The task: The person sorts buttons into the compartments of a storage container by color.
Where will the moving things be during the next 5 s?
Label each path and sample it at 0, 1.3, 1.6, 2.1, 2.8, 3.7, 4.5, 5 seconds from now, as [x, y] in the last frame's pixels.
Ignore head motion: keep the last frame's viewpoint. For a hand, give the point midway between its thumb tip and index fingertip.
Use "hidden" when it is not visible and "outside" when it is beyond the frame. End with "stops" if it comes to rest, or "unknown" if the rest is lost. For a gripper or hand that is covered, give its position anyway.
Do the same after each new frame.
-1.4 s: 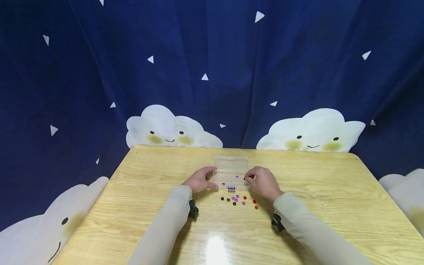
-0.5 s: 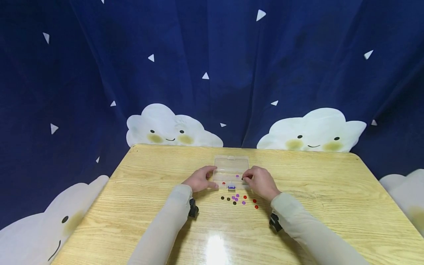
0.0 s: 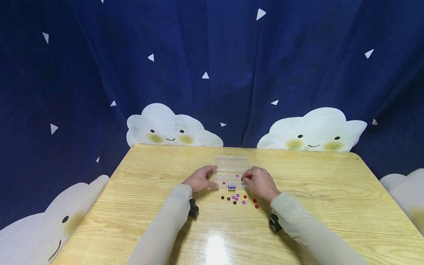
right hand: [244, 180] [245, 181] [246, 182] [248, 192] [247, 201] [247, 201] [246, 202] [246, 193]

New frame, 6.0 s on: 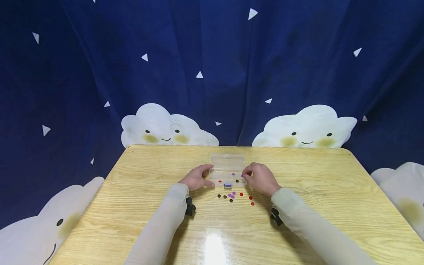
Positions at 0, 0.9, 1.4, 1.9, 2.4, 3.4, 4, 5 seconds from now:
purple button: [242, 177] [241, 171] [239, 170] [236, 171] [233, 172] stops
right hand: [245, 177] [243, 171] [241, 170] [238, 170] [237, 172] [238, 171] [245, 169] [251, 188]

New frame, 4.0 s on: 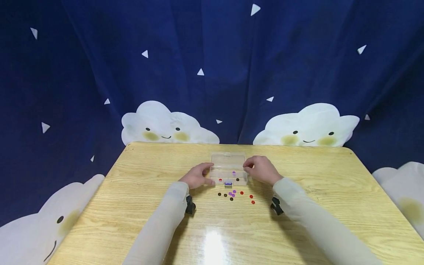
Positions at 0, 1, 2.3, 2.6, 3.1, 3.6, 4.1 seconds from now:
right hand: [246, 168] [252, 187] [253, 195] stops

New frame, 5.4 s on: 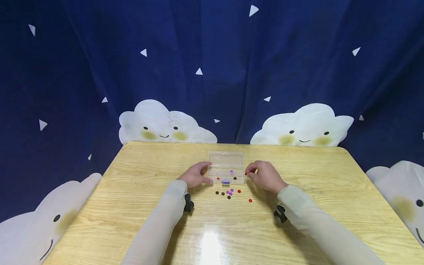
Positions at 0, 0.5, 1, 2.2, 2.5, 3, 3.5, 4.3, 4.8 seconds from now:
red button: [246, 174] [238, 170] [232, 170] [218, 171] [218, 172] [217, 173] [217, 174] stops
right hand: [249, 175] [240, 171] [235, 171] [221, 171] stops

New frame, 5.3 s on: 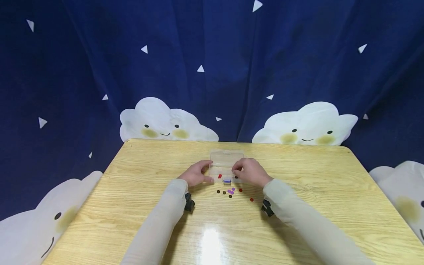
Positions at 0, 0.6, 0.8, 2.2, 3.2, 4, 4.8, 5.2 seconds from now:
dark brown button: [230, 196] [230, 196] [230, 196] [230, 196] [232, 195] [243, 184] [245, 178] [245, 174]
right hand: [235, 172] [236, 186] [234, 190] [232, 195] [235, 194] [246, 184] [248, 178] [249, 174]

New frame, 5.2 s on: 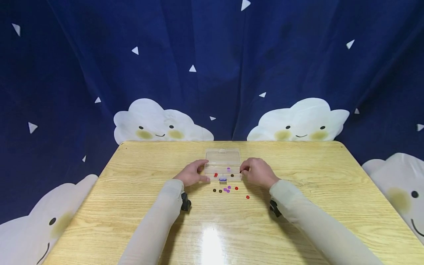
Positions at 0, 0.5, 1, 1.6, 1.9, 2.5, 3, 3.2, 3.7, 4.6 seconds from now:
right hand: [244, 172] [241, 172] [237, 172] [235, 172] [235, 172] [235, 173] [235, 173] [235, 173] [234, 173] [238, 176]

